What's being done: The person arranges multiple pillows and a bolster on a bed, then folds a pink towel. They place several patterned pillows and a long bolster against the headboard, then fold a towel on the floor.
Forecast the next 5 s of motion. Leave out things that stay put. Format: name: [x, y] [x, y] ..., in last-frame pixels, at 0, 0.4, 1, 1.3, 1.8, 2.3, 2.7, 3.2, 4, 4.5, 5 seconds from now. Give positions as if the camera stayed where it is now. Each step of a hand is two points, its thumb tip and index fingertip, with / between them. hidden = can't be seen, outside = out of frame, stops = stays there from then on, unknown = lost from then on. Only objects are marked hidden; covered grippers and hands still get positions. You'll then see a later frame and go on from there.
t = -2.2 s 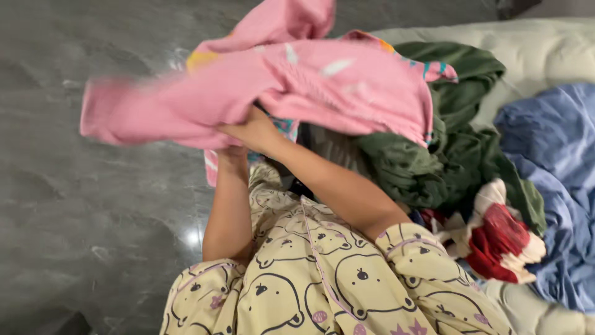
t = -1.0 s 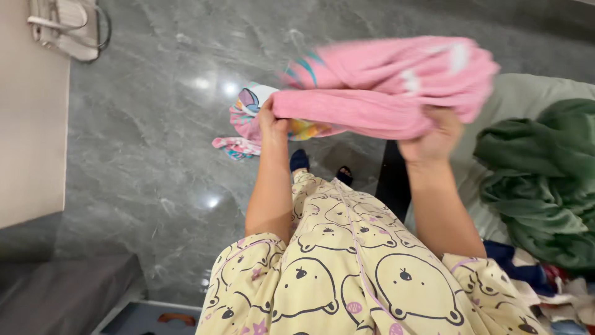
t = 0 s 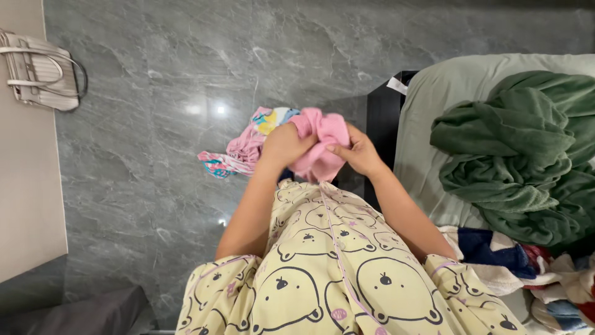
pink patterned towel: [293, 141] [285, 140] [292, 133] [305, 130] [285, 135] [291, 137] [264, 144] [274, 144] [293, 137] [283, 139] [284, 138]
left hand: [313, 132]/[308, 121] [312, 131]/[323, 130] [172, 117]/[180, 113] [244, 107]/[238, 101] [349, 164]/[348, 131] [282, 134]/[296, 111] [315, 150]/[306, 109] [331, 138]/[338, 121] [334, 147]/[342, 137] [324, 152]/[324, 154] [303, 123]/[291, 115]
right hand: [330, 149]/[330, 126] [331, 161]/[323, 143] [414, 133]/[416, 121] [400, 106]/[399, 94] [344, 148]/[347, 130] [322, 149]/[324, 139] [331, 138]/[331, 125] [345, 148]/[347, 130] [352, 123]/[346, 125] [329, 173]/[328, 172] [331, 174]/[331, 171]

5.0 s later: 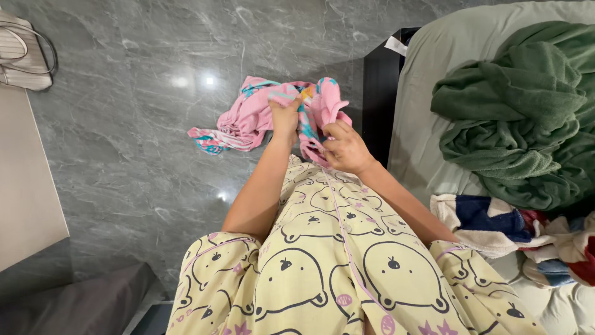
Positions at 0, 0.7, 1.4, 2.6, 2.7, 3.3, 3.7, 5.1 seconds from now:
pink patterned towel: [274, 115] [279, 113] [277, 115] [285, 111] [288, 110] [330, 107] [361, 116] [330, 121]
left hand: [294, 97]/[280, 88] [339, 114]/[334, 117] [324, 108]/[323, 105] [353, 125]/[347, 117] [350, 134]/[356, 122] [394, 157]/[398, 148] [416, 168]/[417, 161] [405, 140]/[419, 126]
right hand: [326, 152]/[326, 149] [334, 159]/[335, 157] [330, 154]/[329, 151] [349, 107]/[348, 104] [355, 109]/[353, 105] [430, 163]/[429, 149] [467, 177]/[473, 164] [408, 131]/[418, 115]

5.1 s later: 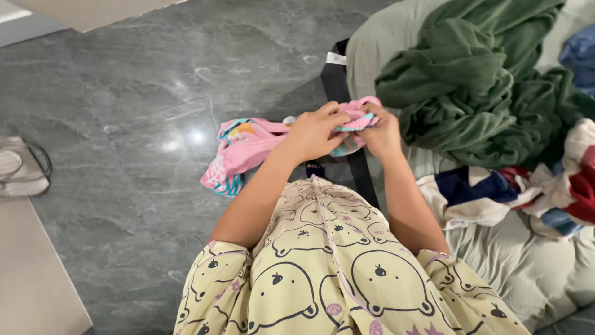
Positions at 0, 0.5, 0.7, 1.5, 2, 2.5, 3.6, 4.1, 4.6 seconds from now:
pink patterned towel: [274, 141] [321, 113] [331, 110] [346, 114] [279, 90] [240, 132] [327, 100] [256, 140] [224, 129]
left hand: [342, 138]/[349, 122] [318, 156]/[311, 154] [315, 147]/[308, 141] [310, 145]/[307, 139] [251, 86]/[228, 58] [298, 145]/[288, 136] [218, 145]/[213, 143] [181, 128]/[175, 120] [297, 168]/[297, 164]
right hand: [349, 129]/[353, 112] [410, 85]/[427, 83] [411, 89]/[433, 84] [438, 89]/[457, 91] [400, 82]/[428, 66] [304, 143]/[301, 135] [438, 82]/[453, 78] [339, 146]/[337, 124] [307, 133]/[306, 133]

